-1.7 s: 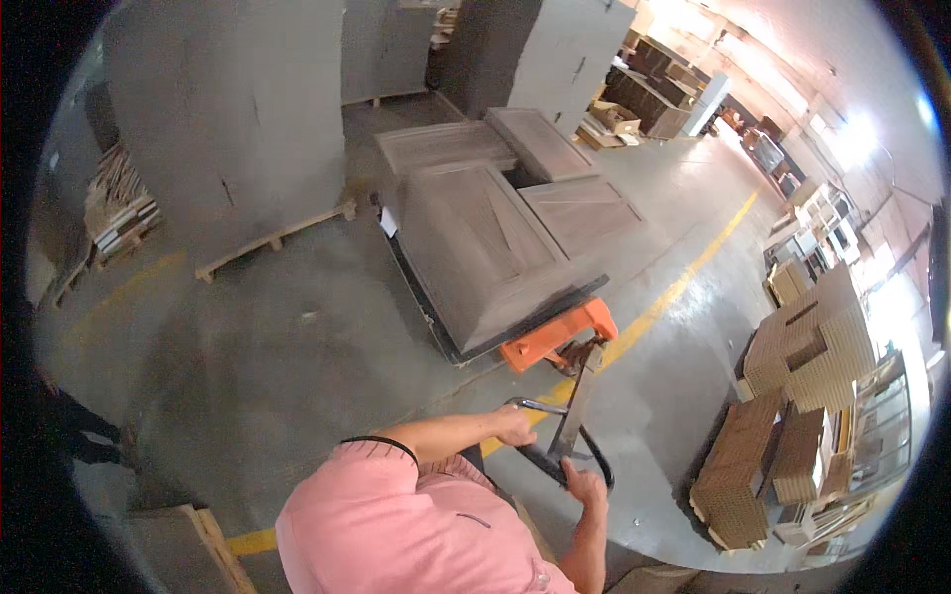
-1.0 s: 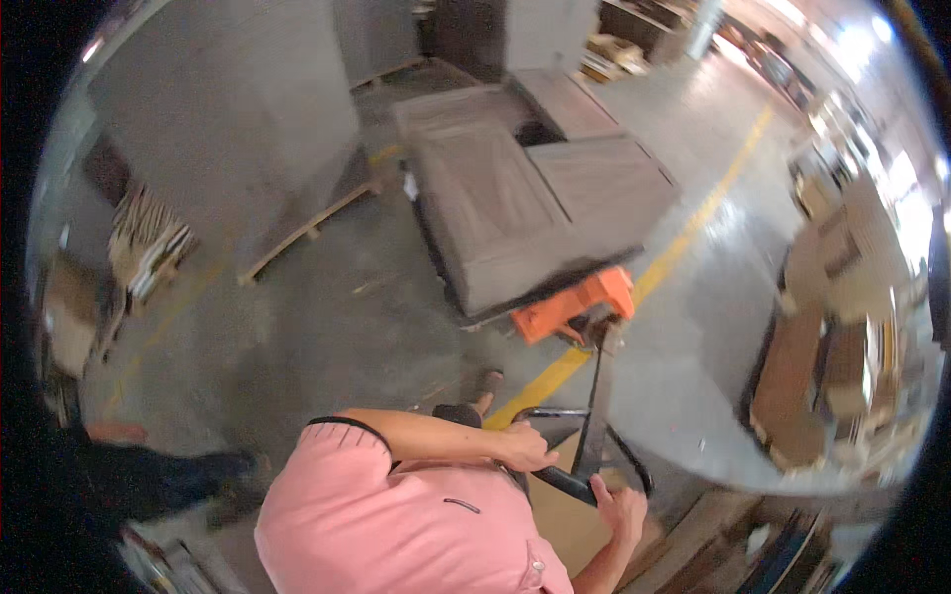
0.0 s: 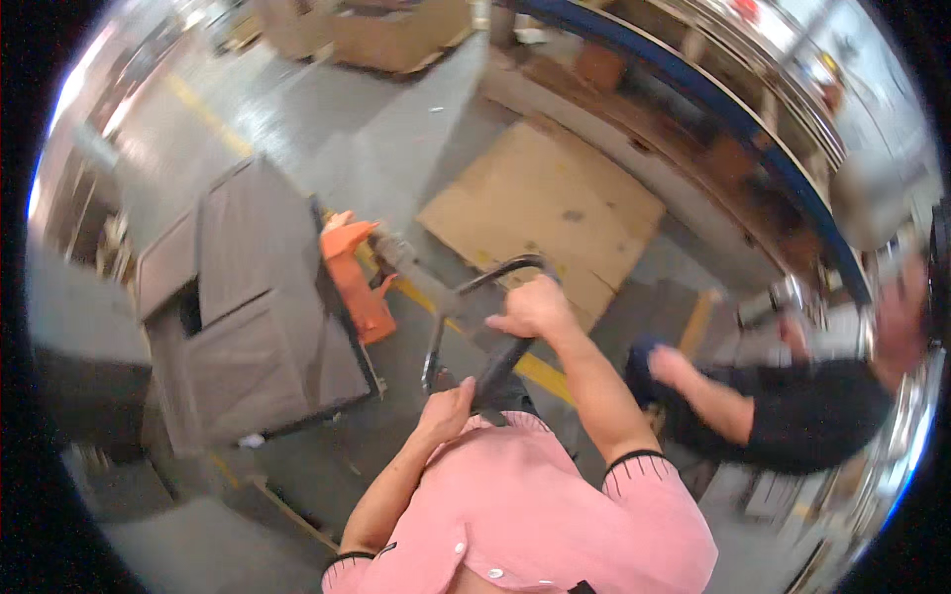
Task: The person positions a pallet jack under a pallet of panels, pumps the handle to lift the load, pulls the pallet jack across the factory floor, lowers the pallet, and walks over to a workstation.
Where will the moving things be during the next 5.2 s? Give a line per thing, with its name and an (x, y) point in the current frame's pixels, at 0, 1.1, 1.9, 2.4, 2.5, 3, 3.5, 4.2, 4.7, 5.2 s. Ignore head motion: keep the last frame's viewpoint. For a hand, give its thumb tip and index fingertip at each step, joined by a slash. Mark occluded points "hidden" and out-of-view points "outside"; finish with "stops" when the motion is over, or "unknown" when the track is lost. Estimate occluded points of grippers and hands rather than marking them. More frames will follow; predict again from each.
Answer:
orange pallet jack with black handle: (354, 275) (356, 379) (431, 453) (448, 532) (461, 546) (522, 584) outside outside outside outside
pallet stacked with gray-brown door panels: (250, 312) (254, 398) (307, 463) (331, 540) (342, 555) outside outside outside outside outside
left hand: (470, 384)/(469, 406) (457, 468)/(451, 475) (517, 530)/(506, 535) (533, 577)/(521, 577) (544, 584)/(531, 583) outside outside outside outside outside
right hand: (493, 326)/(524, 317) (490, 454)/(526, 448) (550, 521)/(576, 504) (567, 567)/(588, 551) (576, 571)/(597, 554) outside/(622, 580) outside outside outside outside

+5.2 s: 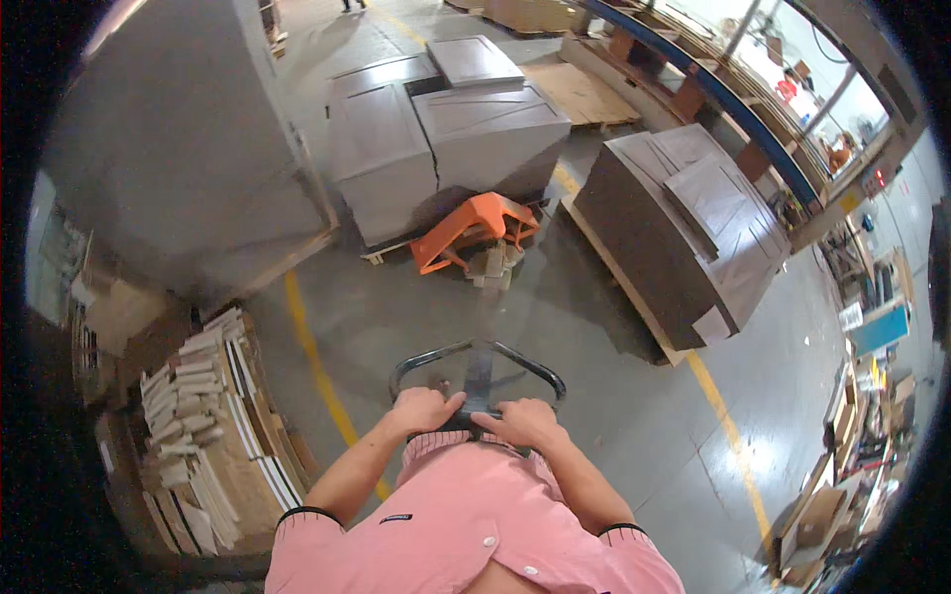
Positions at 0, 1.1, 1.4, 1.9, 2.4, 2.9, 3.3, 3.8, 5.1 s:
orange pallet jack with black handle: (478, 227) (596, 371) (606, 423) (642, 490) (675, 540) (699, 584) outside outside hidden
pallet stacked with gray-brown door panels: (438, 144) (587, 289) (607, 353) (666, 437) (714, 507) (735, 567) outside outside hidden
left hand: (459, 400)/(440, 409) (529, 522)/(521, 512) (533, 556)/(526, 546) (601, 587)/(580, 589) outside outside outside outside unknown
right hand: (477, 418)/(504, 420) (569, 533)/(586, 518) (571, 569)/(586, 549) outside/(636, 576) outside outside outside outside unknown

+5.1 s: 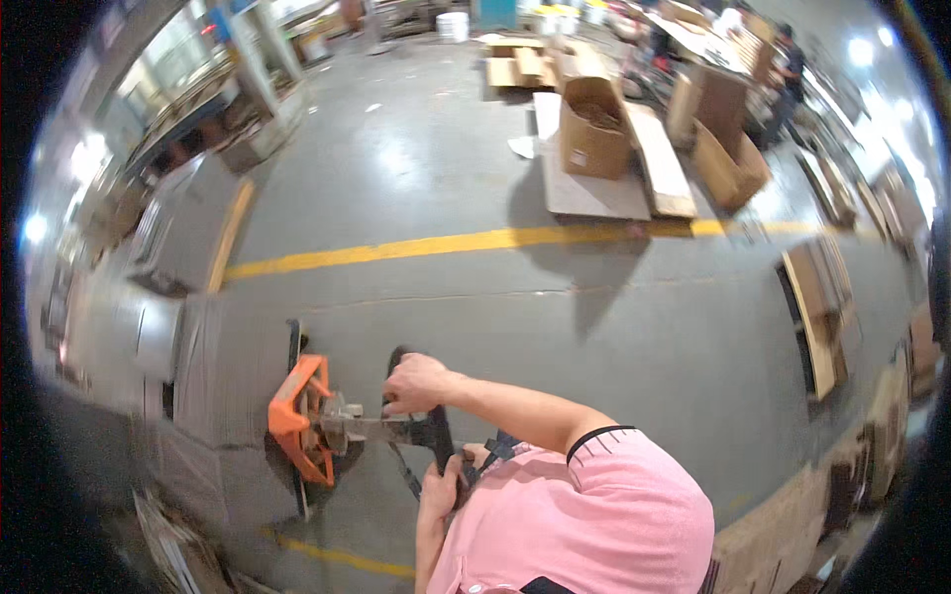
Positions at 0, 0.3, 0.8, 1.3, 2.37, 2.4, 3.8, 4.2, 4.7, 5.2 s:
orange pallet jack with black handle: (302, 417) (383, 412) (487, 495) (626, 503) (825, 525) (823, 524) (848, 496) (850, 484) (796, 518) (821, 561)
pallet stacked with gray-brown door panels: (215, 401) (270, 401) (362, 519) (545, 555) (826, 547) (822, 549) (833, 521) (836, 510) (753, 559) outside
left hand: (458, 461)/(460, 464) (535, 452)/(536, 461) (620, 543)/(614, 549) (700, 542)/(693, 550) outside outside unknown
right hand: (391, 412)/(404, 398) (469, 395)/(486, 383) (623, 526)/(631, 495) (727, 532)/(725, 503) (846, 491)/(836, 485) (844, 495)/(835, 487) (879, 452)/(874, 451) (884, 450)/(869, 459) (891, 458)/(871, 470) (856, 527)/(835, 541)

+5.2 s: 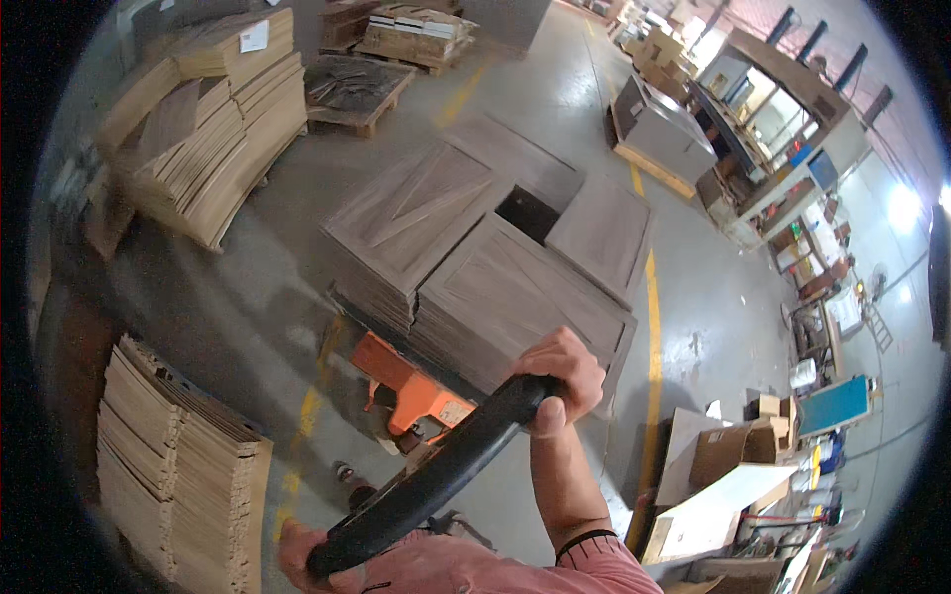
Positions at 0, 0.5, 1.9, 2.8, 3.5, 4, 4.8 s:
orange pallet jack with black handle: (416, 394) (261, 304) (372, 128) (412, 46) (468, 39) (493, 29) (559, 53)
pallet stacked with gray-brown door panels: (487, 267) (333, 203) (481, 114) (469, 36) (523, 38) (539, 24) (598, 52)
left hand: (336, 566)/(306, 545) (240, 376)/(234, 347) (260, 61)/(259, 65) (391, 4)/(393, 13) (472, 6)/(470, 9) (522, 21)/(521, 25) (594, 39)/(594, 48)
right hand: (549, 398)/(530, 367) (439, 226)/(439, 230) (364, 29)/(369, 40) (448, 9)/(451, 15) (496, 9)/(496, 14) (536, 24)/(534, 30) (602, 43)/(601, 51)

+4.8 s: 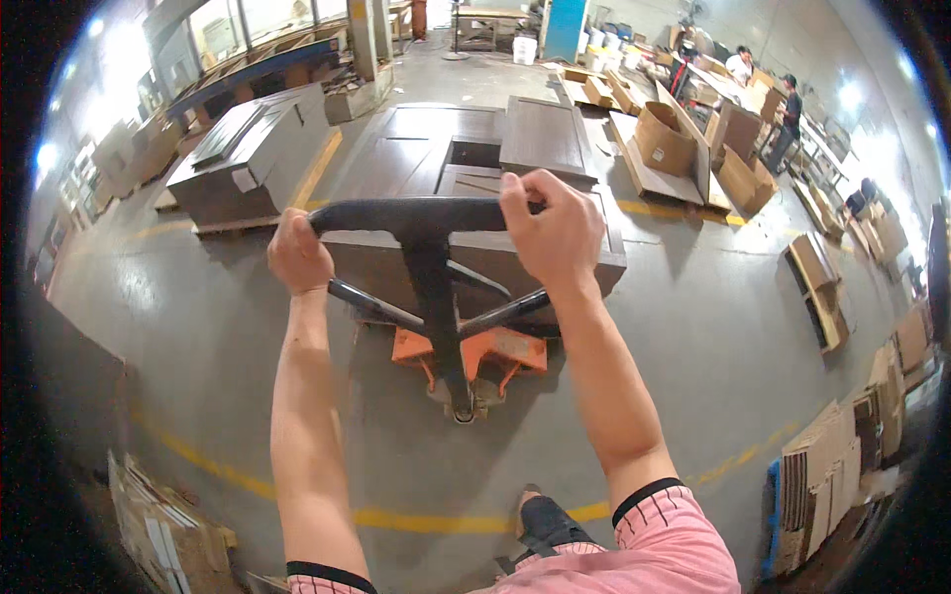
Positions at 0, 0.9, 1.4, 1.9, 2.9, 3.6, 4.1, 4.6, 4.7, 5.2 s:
orange pallet jack with black handle: (468, 356) (498, 156) (481, 102) (501, 72) (491, 45) (491, 29) (490, 36) (497, 38) stops
pallet stacked with gray-brown door panels: (468, 208) (499, 88) (481, 50) (497, 33) (487, 16) (487, 7) (489, 14) (497, 15) stops
left hand: (300, 212)/(309, 223) (399, 75)/(392, 84) (433, 44)/(434, 60) (452, 32)/(446, 43) (458, 20)/(459, 29) (453, 36)/(451, 47) (466, 64)/(460, 71) (464, 64)/(457, 71) (464, 65)/(456, 72) (461, 52)/(454, 60)
right hand: (512, 180)/(524, 197) (511, 54)/(518, 68) (519, 34)/(526, 48) (520, 24)/(524, 36) (514, 9)/(515, 17) (501, 28)/(503, 37) (501, 60)/(506, 68) (492, 60)/(497, 69) (488, 61)/(494, 70) (499, 49)/(501, 49)

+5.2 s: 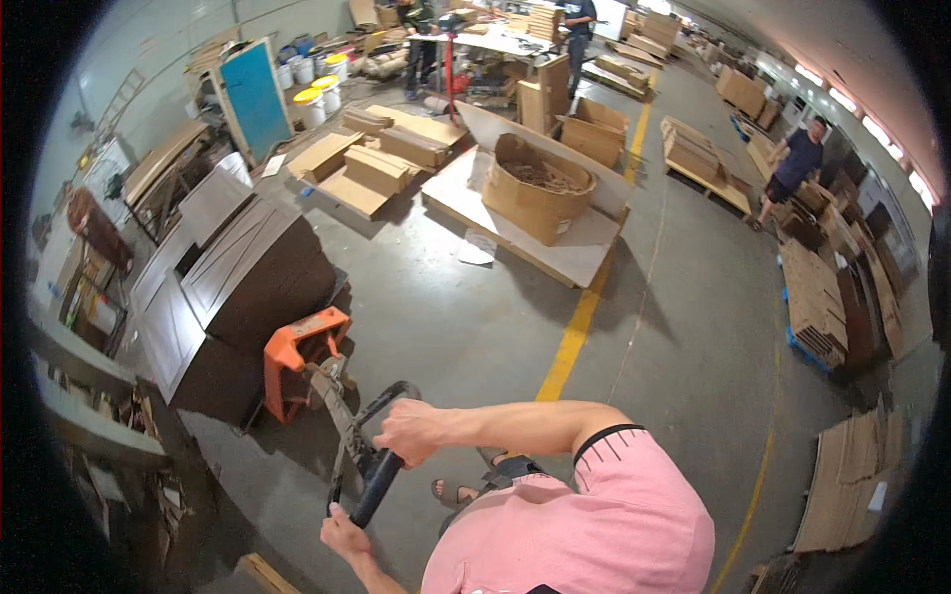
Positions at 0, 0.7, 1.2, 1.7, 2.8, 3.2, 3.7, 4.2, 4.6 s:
orange pallet jack with black handle: (300, 353) (286, 350) (280, 352) (284, 351) (291, 343) (300, 343) (375, 343) (402, 367) (428, 381)
pallet stacked with gray-brown door panels: (238, 294) (225, 286) (218, 289) (219, 289) (226, 287) (233, 286) (301, 273) (322, 314) (350, 322)
left hand: (331, 506)/(344, 522) (306, 485)/(324, 501) (294, 471)/(315, 487) (292, 475)/(310, 488) (294, 479)/(310, 493) (291, 477)/(305, 491) (336, 466)/(353, 483) (419, 476)/(433, 503) (477, 506)/(493, 530)
right hand: (411, 460)/(401, 446) (386, 430)/(378, 413) (376, 414)/(369, 396) (373, 416)/(368, 397) (374, 424)/(370, 407) (370, 421)/(364, 404) (415, 452)/(409, 437) (476, 452)/(465, 446) (535, 475)/(527, 469)

